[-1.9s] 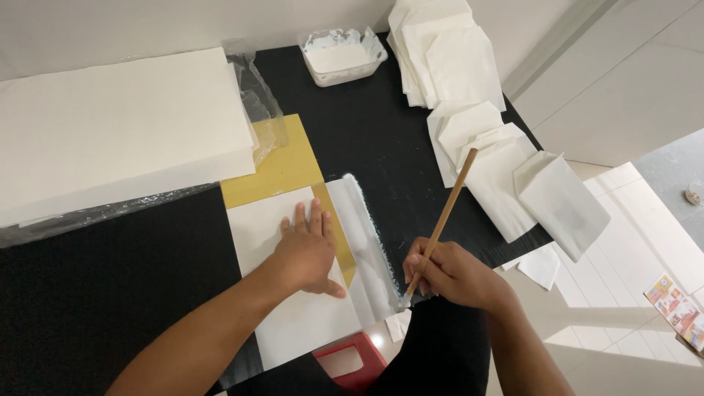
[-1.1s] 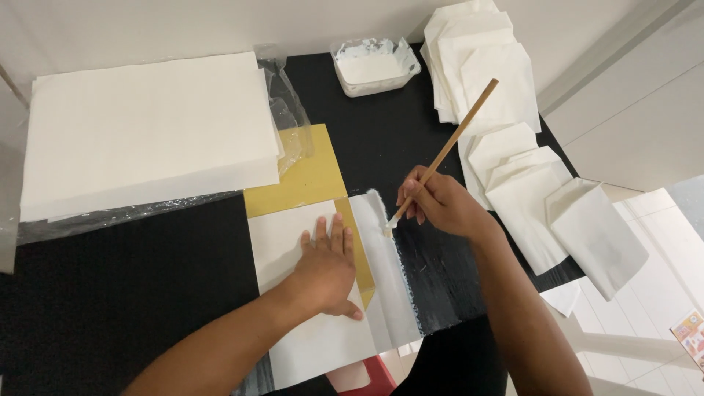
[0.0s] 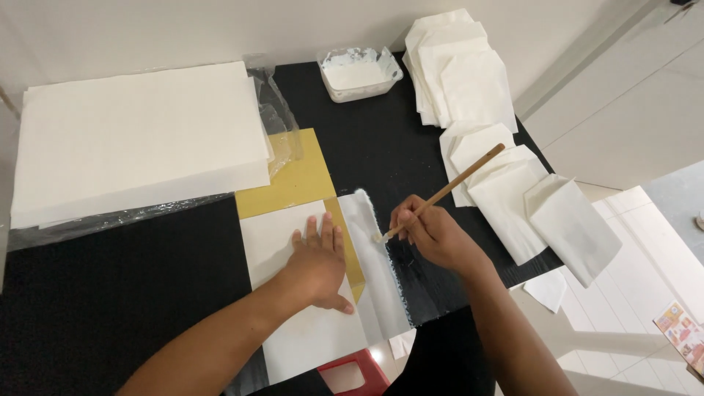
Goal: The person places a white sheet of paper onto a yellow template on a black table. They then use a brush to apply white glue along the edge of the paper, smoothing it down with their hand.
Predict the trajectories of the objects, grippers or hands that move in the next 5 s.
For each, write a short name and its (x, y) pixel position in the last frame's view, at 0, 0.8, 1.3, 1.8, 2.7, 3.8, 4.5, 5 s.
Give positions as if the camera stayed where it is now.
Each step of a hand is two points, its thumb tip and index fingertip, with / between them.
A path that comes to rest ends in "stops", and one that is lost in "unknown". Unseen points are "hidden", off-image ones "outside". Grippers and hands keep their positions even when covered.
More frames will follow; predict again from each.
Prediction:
wooden glue brush: (441, 194) (479, 264) (454, 213) (429, 156) (435, 184) (495, 278) (437, 93) (389, 92)
left hand: (349, 312)/(337, 233) (351, 312)/(342, 230) (349, 313)/(338, 233) (350, 312)/(337, 233) (350, 314)/(339, 234) (348, 312)/(337, 233) (360, 329)/(329, 273) (335, 335)/(305, 282)
right hand: (398, 207)/(396, 224) (442, 286)/(434, 313) (413, 231)/(409, 249) (390, 173)/(387, 189) (395, 193)/(392, 212) (451, 281)/(439, 299) (407, 80)/(406, 80) (370, 84)/(373, 81)

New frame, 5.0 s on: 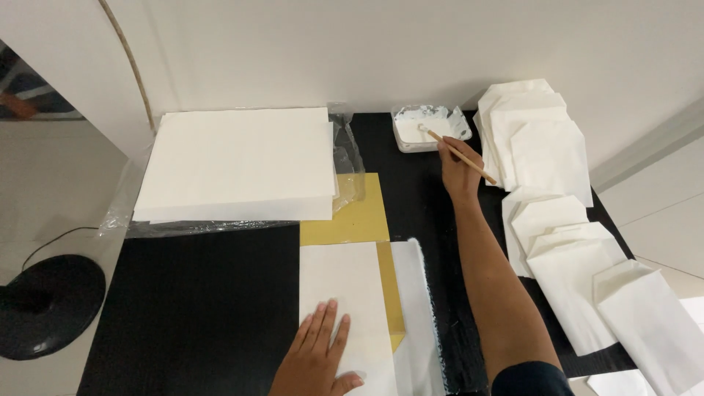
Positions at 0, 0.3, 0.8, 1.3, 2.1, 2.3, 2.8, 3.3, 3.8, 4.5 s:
folded white paper sheet: (367, 321) (369, 323) (369, 319) (370, 320) (367, 318) (367, 319) (365, 324) (352, 324) stops
left hand: (367, 379)/(348, 318) (365, 374)/(349, 317) (352, 334)/(340, 284) (359, 322)/(340, 261) (364, 336)/(342, 261) (363, 337)/(342, 262) (361, 337)/(342, 263) (371, 348)/(359, 272) (375, 357)/(370, 280) (371, 357)/(384, 273)
right hand: (439, 143)/(443, 139) (437, 156)/(462, 138) (397, 258)/(389, 237) (391, 252)/(401, 244) (396, 262)/(407, 261) (402, 277)/(412, 275) (396, 279)/(406, 282) (450, 281)/(410, 266) (447, 287)/(409, 267) (409, 324)/(398, 283)

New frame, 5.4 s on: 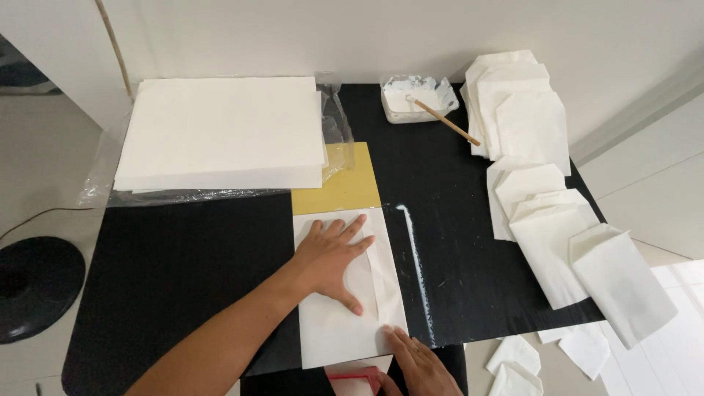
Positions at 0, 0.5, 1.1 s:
left hand: (362, 316)/(374, 238) (393, 306)/(376, 237) (389, 305)/(374, 240)
right hand: (376, 372)/(386, 328) (378, 374)/(385, 335) (398, 314)/(388, 287)

